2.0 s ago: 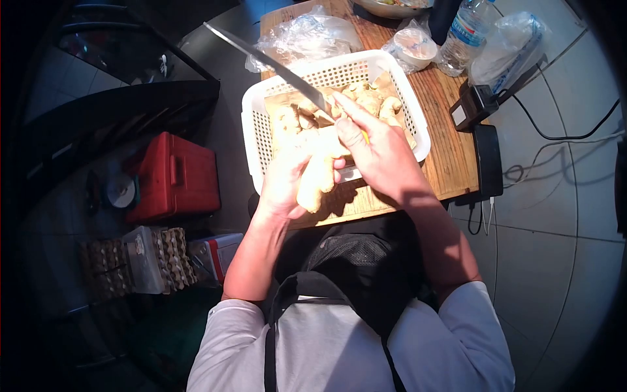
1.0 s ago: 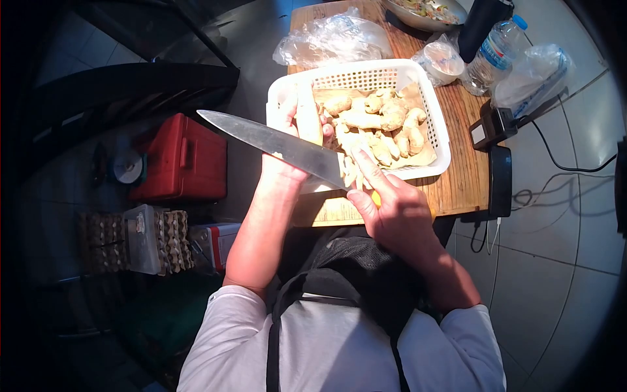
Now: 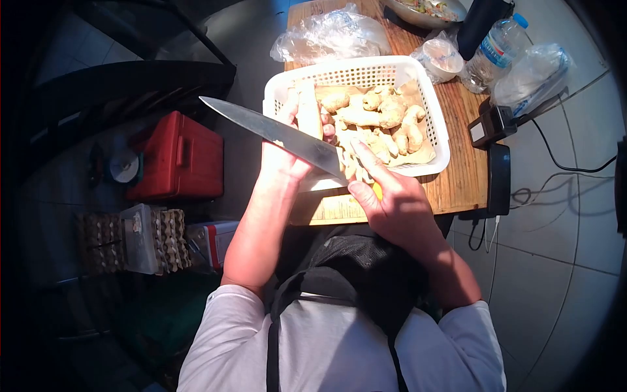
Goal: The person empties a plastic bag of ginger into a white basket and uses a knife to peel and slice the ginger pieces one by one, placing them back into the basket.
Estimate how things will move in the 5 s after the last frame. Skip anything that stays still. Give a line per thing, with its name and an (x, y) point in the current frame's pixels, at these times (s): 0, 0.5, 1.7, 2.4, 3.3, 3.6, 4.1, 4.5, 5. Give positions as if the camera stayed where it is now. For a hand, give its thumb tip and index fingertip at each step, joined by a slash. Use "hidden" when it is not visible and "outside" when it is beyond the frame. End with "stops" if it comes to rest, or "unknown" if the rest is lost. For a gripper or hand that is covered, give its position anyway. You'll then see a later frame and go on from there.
large kitchen knife with yellow handle: (302, 145) (299, 137) (310, 115) (346, 74) (313, 163) (311, 188) (304, 179) (300, 137) (308, 175)
long ginger piece: (310, 116) (321, 118) (330, 154) (346, 158) (326, 183) (335, 144) (320, 147) (340, 195) (330, 146)
white plastic basket: (356, 121) (356, 121) (356, 121) (349, 120) (355, 156) stops
left hand: (293, 91)/(316, 90) (307, 106)/(330, 97) (320, 114)/(344, 111) (359, 152)/(364, 162) (315, 143)/(334, 144) (315, 118)/(345, 127) (303, 119)/(332, 133) (330, 145)/(353, 146) (308, 130)/(338, 128)
right hand: (352, 186)/(362, 143) (348, 181)/(358, 136) (354, 158)/(359, 132) (382, 104)/(397, 84) (375, 215)/(381, 162) (361, 223)/(377, 169) (348, 216)/(364, 165) (350, 193)/(359, 154) (355, 219)/(371, 167)

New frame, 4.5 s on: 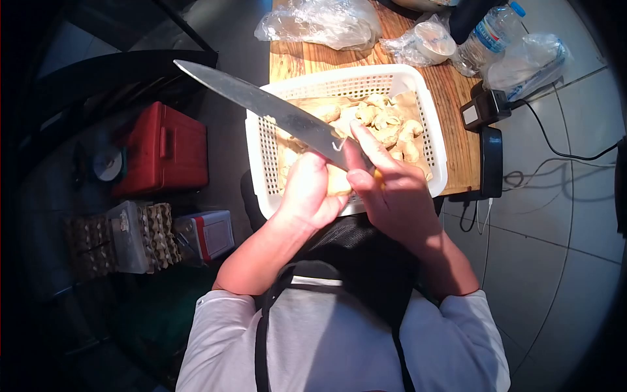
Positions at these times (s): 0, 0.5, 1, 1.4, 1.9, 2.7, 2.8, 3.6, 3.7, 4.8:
large kitchen knife with yellow handle: (292, 120) (302, 160) (306, 156) (324, 105) (305, 165) (320, 117) (311, 139) (311, 164) (309, 165) (311, 153)
long ginger piece: (335, 179) (324, 128) (336, 134) (357, 192) (321, 136) (321, 155) (314, 131) (312, 127) (313, 127) (330, 133)
left hand: (323, 127)/(347, 128) (300, 111)/(331, 109) (329, 127)/(342, 123) (340, 157)/(366, 157) (299, 119)/(329, 124) (309, 121)/(333, 118) (297, 111)/(321, 109) (295, 104)/(323, 104) (298, 106)/(326, 106) (311, 115)/(341, 113)
right hand: (347, 178)/(356, 135) (353, 204)/(368, 149) (354, 203)/(374, 146) (367, 153)/(381, 117) (354, 205)/(360, 155) (375, 164)/(375, 132) (365, 183)/(368, 145) (358, 200)/(370, 149) (356, 200)/(369, 147) (359, 195)/(373, 143)

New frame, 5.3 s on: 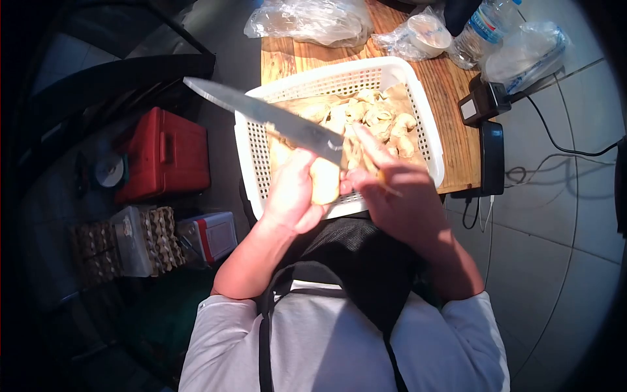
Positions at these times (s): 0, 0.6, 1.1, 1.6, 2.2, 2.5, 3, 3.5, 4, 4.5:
large kitchen knife with yellow handle: (294, 127) (318, 91) (287, 175) (288, 140) (289, 151) (309, 108) (313, 111) (297, 152) (307, 128) (302, 163)
long ginger piece: (325, 174) (331, 175) (299, 132) (327, 174) (324, 142) (337, 184) (336, 185) (312, 142) (305, 156) (294, 128)
left hand: (315, 140)/(336, 138) (313, 142)/(344, 148) (277, 101)/(311, 114) (316, 127)/(332, 123) (300, 121)/(328, 115) (328, 152)/(351, 147) (328, 152)/(350, 148) (294, 124)/(319, 115) (283, 115)/(307, 106) (275, 115)/(298, 115)
right hand: (354, 178)/(363, 130) (369, 144)/(372, 107) (343, 211)/(348, 158) (344, 186)/(355, 134) (343, 193)/(353, 137) (361, 157)/(363, 119) (363, 160)/(369, 119) (349, 194)/(359, 148) (364, 180)/(375, 132) (350, 198)/(360, 149)

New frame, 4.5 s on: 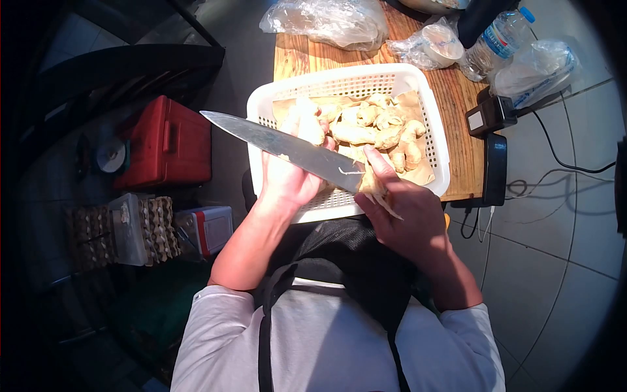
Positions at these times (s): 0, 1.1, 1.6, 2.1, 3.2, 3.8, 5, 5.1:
large kitchen knife with yellow handle: (315, 160) (356, 86) (316, 134) (309, 170) (313, 167) (311, 172) (309, 170) (308, 166)
long ginger piece: (309, 125) (309, 112) (299, 134) (293, 122) (293, 123) (299, 130) (300, 135) (303, 139)
left hand: (291, 110)/(313, 112) (261, 94)/(305, 80) (283, 102)/(304, 89) (277, 90)/(304, 102) (314, 102)/(315, 121) (319, 109)/(328, 121) (276, 114)/(303, 114) (281, 117)/(309, 118)
right hand: (360, 198)/(373, 151) (399, 162)/(416, 113) (372, 188)/(391, 130) (361, 205)/(371, 156) (364, 205)/(378, 153) (360, 211)/(372, 165) (358, 208)/(367, 167) (358, 204)/(367, 167)

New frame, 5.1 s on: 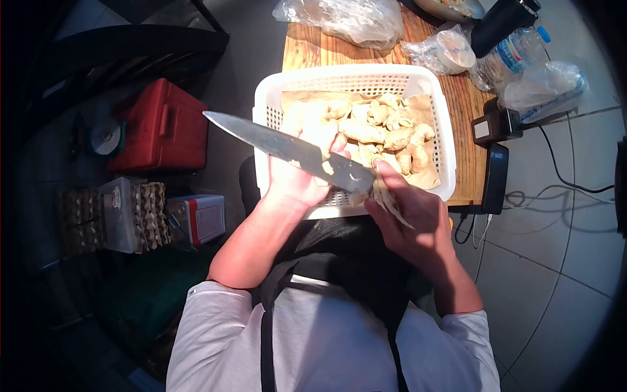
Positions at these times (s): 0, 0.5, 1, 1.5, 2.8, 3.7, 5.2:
large kitchen knife with yellow handle: (319, 162) (331, 126) (323, 155) (335, 135) (332, 146) (332, 162) (360, 95)
long ginger piece: (315, 133) (338, 172) (328, 157) (333, 170) (314, 158) (316, 131) (345, 176)
left hand: (294, 108)/(325, 112) (319, 125)/(351, 130) (314, 113)/(340, 104) (311, 120)/(347, 125) (313, 138)/(317, 123) (294, 100)/(327, 109) (339, 124)/(369, 150)
right hand: (369, 205)/(380, 168) (378, 177)/(387, 145) (373, 201)/(383, 184) (381, 183)/(392, 154) (376, 198)/(398, 154) (376, 209)/(395, 166) (399, 155)/(402, 136)

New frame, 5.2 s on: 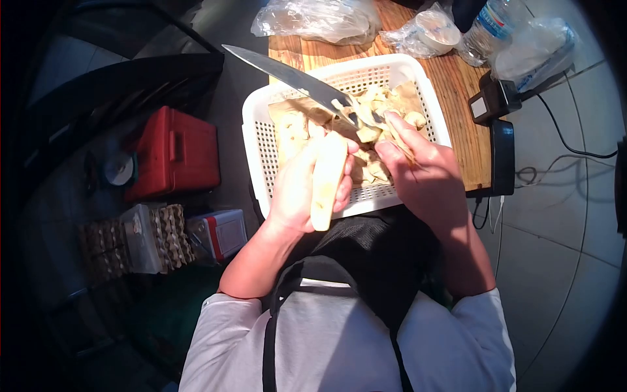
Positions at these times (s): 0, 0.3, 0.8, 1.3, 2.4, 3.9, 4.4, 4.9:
large kitchen knife with yellow handle: (328, 97) (311, 150) (312, 105) (300, 187) (297, 131) (305, 176) (306, 153) (309, 136)
long ginger piece: (328, 179) (311, 170) (314, 170) (282, 137) (319, 178) (286, 135) (303, 147) (306, 167)
left hand: (314, 129)/(348, 150) (297, 123)/(328, 135) (290, 124)/(331, 138) (269, 102)/(294, 119) (323, 135)/(333, 133) (281, 103)/(291, 118) (279, 113)/(304, 116) (282, 114)/(314, 123)
right hand: (379, 150)/(380, 130) (365, 194)/(379, 149) (370, 163)/(374, 135) (368, 219)/(370, 184) (349, 182)/(361, 145) (370, 207)/(373, 174) (361, 189)/(372, 148) (376, 177)/(381, 144)

